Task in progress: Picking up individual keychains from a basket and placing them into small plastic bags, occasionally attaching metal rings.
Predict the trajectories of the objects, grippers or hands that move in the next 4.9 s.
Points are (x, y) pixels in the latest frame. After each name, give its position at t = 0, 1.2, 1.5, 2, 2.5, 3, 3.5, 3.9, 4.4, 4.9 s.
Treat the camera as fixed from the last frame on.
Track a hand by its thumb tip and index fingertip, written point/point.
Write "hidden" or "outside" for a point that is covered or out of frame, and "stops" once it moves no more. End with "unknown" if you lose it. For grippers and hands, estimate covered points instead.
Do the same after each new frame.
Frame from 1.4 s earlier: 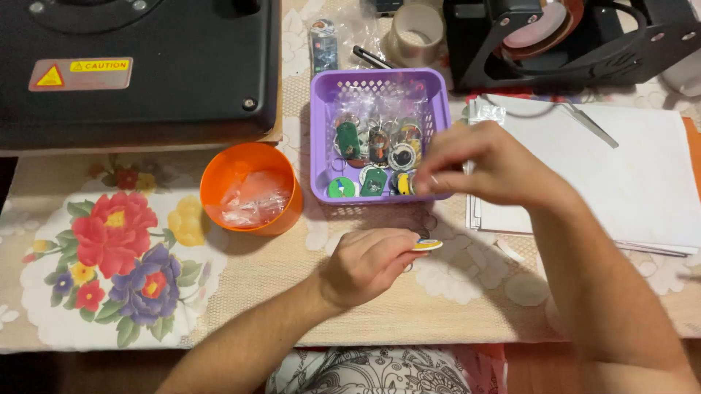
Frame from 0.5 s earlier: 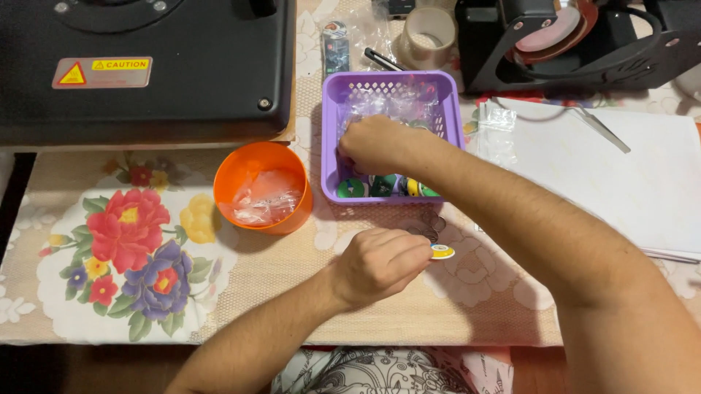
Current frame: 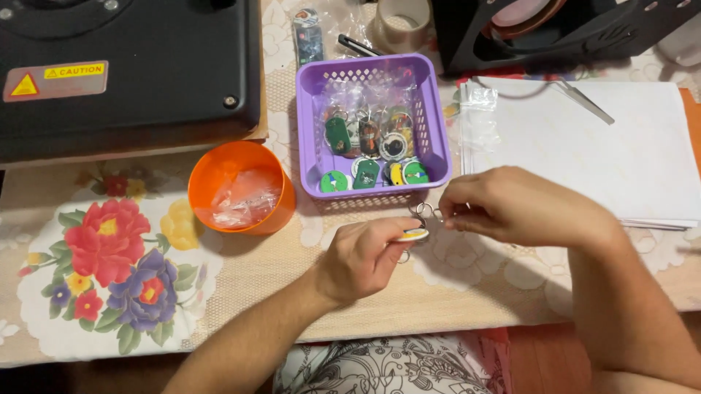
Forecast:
yellow and blue round keychain tag: (412, 235) (381, 231) (378, 229) (378, 219) (388, 209) (393, 209) (391, 211) (391, 212) (390, 216) (387, 228)
metal split ring: (439, 216) (403, 210) (402, 210) (404, 206) (406, 204) (405, 200) (406, 206) (406, 207) (400, 214) (395, 220)
left hand: (404, 242)/(410, 223) (410, 221)/(407, 218) (403, 220)/(402, 219) (407, 217)/(408, 215) (402, 209)/(407, 199) (397, 214)/(403, 202) (392, 217)/(396, 208) (395, 221)/(397, 212) (393, 223)/(392, 216) (387, 232)/(378, 238)
right hand: (450, 226)/(453, 223) (409, 201)/(395, 196) (402, 205)/(397, 191) (406, 206)/(401, 200) (405, 201)/(407, 194) (406, 195)/(404, 197) (406, 198)/(406, 199) (406, 199)/(406, 200) (404, 208)/(403, 208) (397, 215)/(394, 219)

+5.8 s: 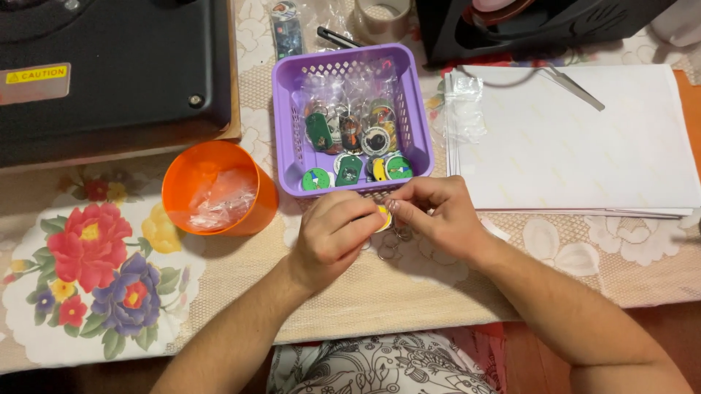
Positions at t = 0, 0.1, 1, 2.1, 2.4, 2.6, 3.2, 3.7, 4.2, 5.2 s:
yellow and blue round keychain tag: (380, 218) (379, 218) (387, 220) (514, 136) hidden hidden hidden (463, 143) (456, 119) (416, 219)
metal split ring: (391, 205) (386, 205) (390, 203) (512, 118) hidden hidden hidden (469, 123) (464, 148) (452, 220)
small clear plastic bag: hidden hidden hidden hidden hidden (459, 112) (370, 219) (368, 219) (367, 223) (384, 225)
left hand: (380, 224)/(385, 222) (386, 221)/(385, 217) (390, 222)/(390, 218) (390, 224)/(395, 222) (391, 226)/(397, 223) (391, 227)/(397, 224) (373, 206)/(374, 181) (381, 209)/(379, 191) (378, 201)/(387, 197) (386, 214)/(386, 210)
right hand: (391, 204)/(387, 204) (387, 203)/(385, 197) (392, 199)/(393, 198) (519, 103)/(504, 102) (441, 132)/(470, 106) (454, 130)/(471, 104) (376, 218)/(381, 213) (480, 102)/(463, 116) (454, 121)/(470, 88) (419, 220)/(422, 210)

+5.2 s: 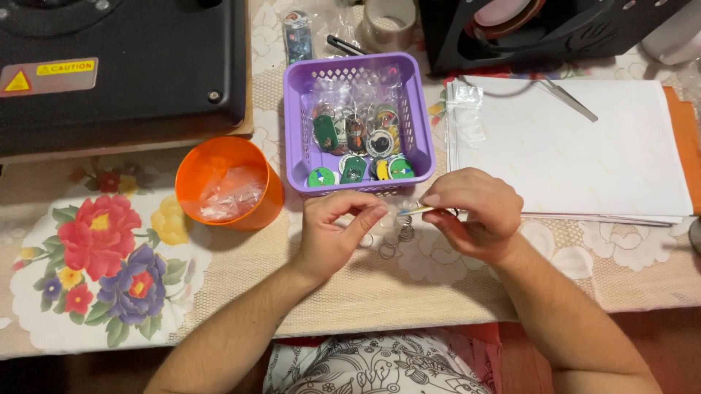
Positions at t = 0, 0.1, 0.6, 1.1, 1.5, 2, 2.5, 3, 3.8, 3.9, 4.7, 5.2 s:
yellow and blue round keychain tag: (416, 211) (410, 214) (424, 200) (409, 205) (390, 210) (386, 215) (384, 224) (388, 225) (375, 219) (368, 205) (371, 213) (332, 150)
small clear plastic bag: (386, 218) (385, 215) (390, 208) (394, 207) (387, 214) (381, 221) (378, 230) (376, 232) (374, 217) (376, 207) (375, 205) (328, 133)
left hand: (388, 208)/(388, 204) (381, 201)/(388, 190) (385, 207)/(385, 198) (388, 211)/(389, 204) (389, 213)/(391, 201) (386, 201)/(399, 195) (385, 203)/(395, 195) (391, 211)/(392, 186) (389, 207)/(382, 180) (389, 208)/(379, 181) (379, 202)/(373, 189) (296, 189)/(295, 160)
right hand: (419, 212)/(422, 203) (413, 214)/(413, 206) (429, 203)/(436, 193) (420, 201)/(421, 197) (398, 209)/(397, 203) (392, 206)/(398, 201) (388, 212)/(394, 212) (391, 196)/(394, 203) (390, 202)/(393, 177) (386, 206)/(389, 177) (377, 213)/(377, 202) (329, 125)/(331, 120)

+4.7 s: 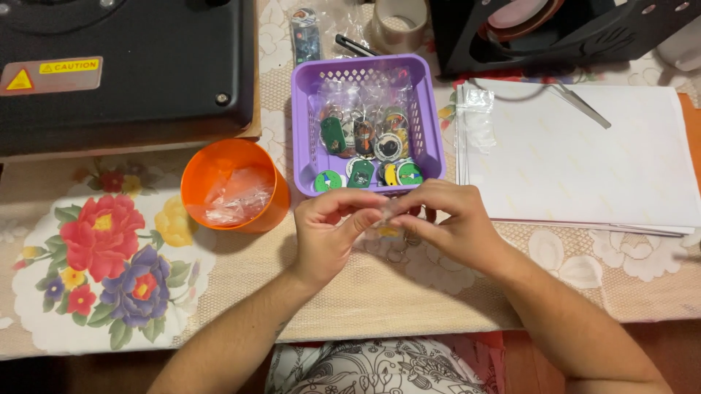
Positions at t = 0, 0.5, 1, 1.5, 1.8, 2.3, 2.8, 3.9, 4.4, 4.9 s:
yellow and blue round keychain tag: (380, 221) (342, 156) (334, 152) stops
green round keychain tag: (328, 182) (328, 182) (343, 186) (360, 190) (370, 193) (384, 203) (384, 206) (381, 213) (386, 209) (378, 205)
small clear plastic bag: (386, 214) (339, 139) stops
left hand: (390, 212)/(384, 198) (307, 199)/(306, 168) (312, 197)/(309, 169) (335, 196)/(321, 177) (378, 204)/(353, 179) (389, 204)/(380, 190) (389, 213)/(379, 181) (403, 219)/(399, 220) (402, 221)/(398, 200) (384, 197)/(387, 184)
right hand: (387, 223)/(388, 211) (340, 131)/(341, 126) (347, 182)/(341, 174) (339, 177)/(338, 174) (381, 191)/(381, 187) (439, 211)/(430, 208) (436, 218)/(431, 215) (404, 213)/(400, 206) (409, 208)/(407, 201) (414, 199)/(411, 194)

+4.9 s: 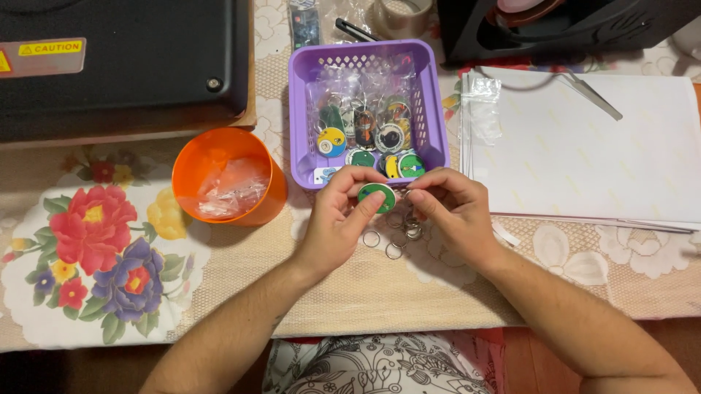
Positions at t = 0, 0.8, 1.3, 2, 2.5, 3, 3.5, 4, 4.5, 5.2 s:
green round keychain tag: (376, 198) (381, 204) (386, 209) (388, 210) (386, 210) (381, 215) (395, 220) (387, 210) (388, 211) (391, 216)
metal split ring: (403, 194) (402, 198) (404, 204) (405, 203) (404, 203) (398, 213) (404, 202) (403, 202) (405, 206) (408, 211)
left hand: (382, 190)/(385, 175) (393, 206)/(383, 186) (391, 215)/(396, 198) (391, 215)/(397, 201) (391, 212)/(395, 200) (390, 221)/(385, 214) (398, 223)/(400, 215) (401, 213)/(397, 204) stops
right hand: (413, 191)/(410, 186) (410, 198)/(405, 192) (406, 203)/(404, 197) (408, 204)/(402, 197) (406, 202)/(401, 199) (400, 213)/(397, 212) (408, 197)/(404, 196) (407, 205)/(406, 201) (406, 208)/(397, 199) (409, 207)/(407, 208)

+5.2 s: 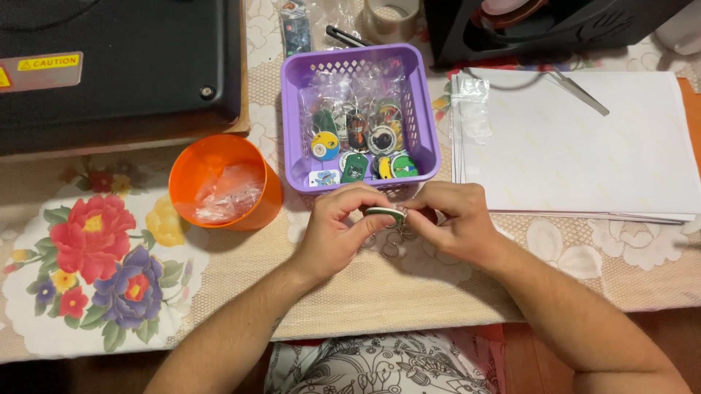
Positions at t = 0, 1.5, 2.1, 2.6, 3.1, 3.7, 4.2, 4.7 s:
green round keychain tag: (384, 216) (457, 208) (466, 223) (446, 232) (461, 224) (448, 236) (450, 230) (458, 219)
metal split ring: (402, 210) (449, 189) (453, 211) hidden hidden hidden hidden hidden
small clear plastic bag: hidden (238, 184) (373, 200) (396, 195) (425, 205) (404, 222) (351, 202) (355, 210)
left hand: (395, 214)/(393, 207) (226, 177)/(235, 181) (362, 215)/(360, 176) (383, 161)/(384, 150) (338, 220)/(346, 215) (400, 183)/(410, 174) (355, 162)/(358, 157) (382, 181)/(356, 143)
right hand: (403, 207)/(401, 208) (449, 187)/(442, 193) (447, 200)/(430, 221) (394, 207)/(390, 191) (431, 177)/(426, 178) (412, 198)/(407, 198) (412, 191)/(408, 193) (432, 172)/(438, 163)

